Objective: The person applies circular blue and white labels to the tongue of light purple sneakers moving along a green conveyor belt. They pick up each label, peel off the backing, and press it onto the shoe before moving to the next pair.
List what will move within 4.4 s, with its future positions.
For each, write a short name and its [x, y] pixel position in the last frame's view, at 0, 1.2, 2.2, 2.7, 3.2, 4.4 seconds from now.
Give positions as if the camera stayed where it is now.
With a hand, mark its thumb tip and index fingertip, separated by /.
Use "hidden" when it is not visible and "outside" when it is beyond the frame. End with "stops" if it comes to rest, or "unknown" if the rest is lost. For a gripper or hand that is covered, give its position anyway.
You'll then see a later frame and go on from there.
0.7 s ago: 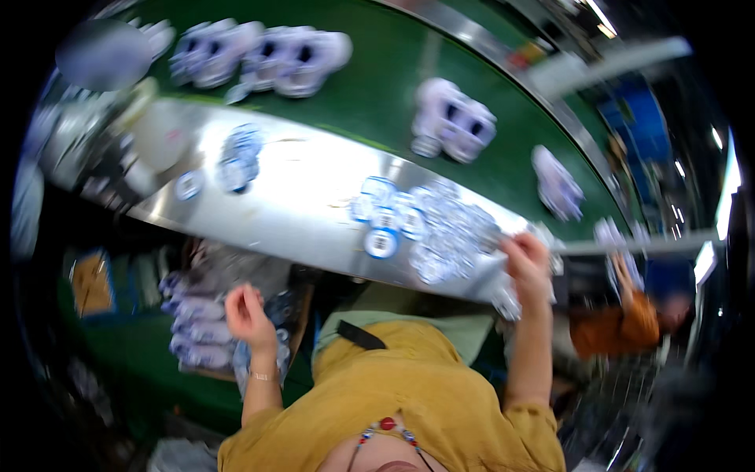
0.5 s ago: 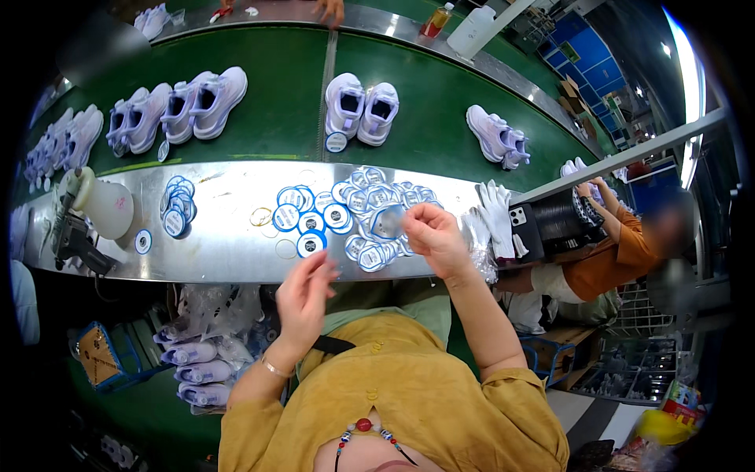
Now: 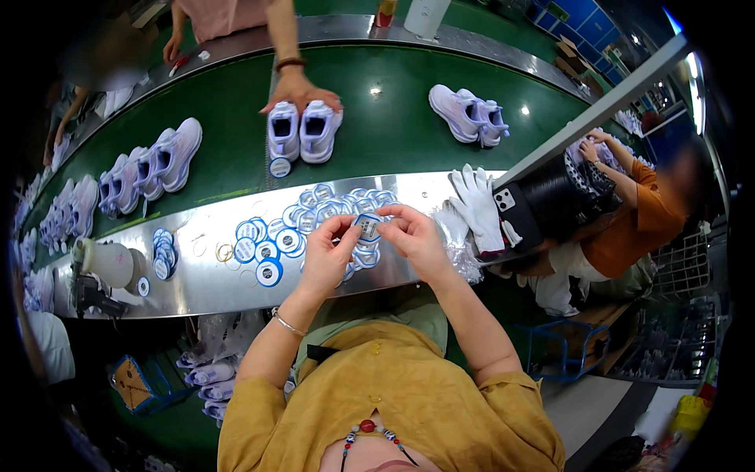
round blue and white tag: [367, 227] [411, 197] [339, 254] [318, 263] [319, 265] hidden
round blue and white tag with black center: [289, 241] [289, 241] [289, 241] [286, 242] [306, 238] hidden
left hand: [359, 227]/[360, 227] [395, 227]/[390, 225] [323, 249]/[316, 245] [285, 246]/[278, 241] [307, 244]/[306, 239] [422, 154]/[422, 141]
right hand: [379, 224]/[380, 224] [403, 215]/[401, 213] [363, 258]/[365, 258] [337, 250]/[339, 251] [316, 238]/[319, 239] [474, 148]/[474, 152]

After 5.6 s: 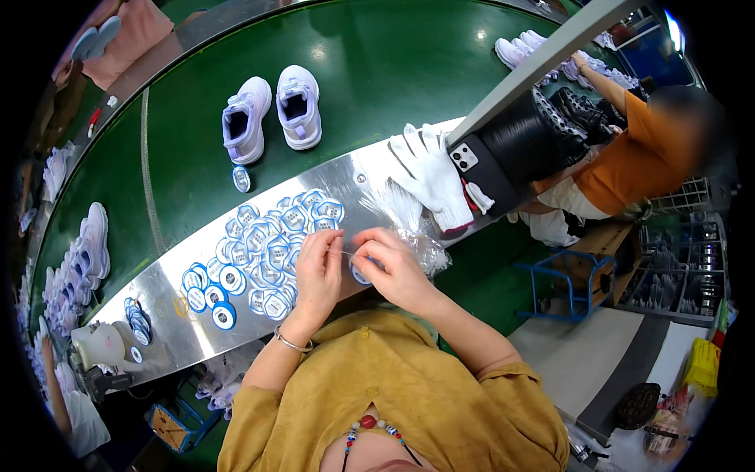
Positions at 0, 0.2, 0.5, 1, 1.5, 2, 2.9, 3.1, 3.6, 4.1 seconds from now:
round blue and white tag: [362, 270] [363, 277] [360, 257] [354, 242] [354, 242] [354, 242] [354, 242] [354, 242] hidden hidden
white work gloves: [432, 178] [432, 178] [432, 178] [432, 178] [432, 178] [432, 178] [438, 182] [437, 189] [435, 189] [454, 185]
bundle of clear plastic fasteners: [410, 231] [410, 231] [410, 231] [410, 231] [408, 238] [395, 238] [406, 228] [405, 230] [398, 236] [398, 236]
left hand: [340, 243]/[342, 239] [352, 253]/[357, 234] [359, 226]/[359, 213] [381, 239]/[379, 221] [396, 243]/[389, 240] [376, 232]/[375, 230] [400, 243]/[401, 236] [400, 245]/[400, 236] [371, 210]/[380, 211] [368, 215]/[376, 216]
right hand: [359, 257]/[362, 254] [357, 251]/[358, 248] [381, 187]/[385, 179] [404, 191]/[399, 192] [413, 169]/[407, 176] [393, 200]/[394, 202] [439, 212]/[451, 203] [452, 205]/[458, 195] [450, 192]/[454, 183] [473, 175]/[480, 179]

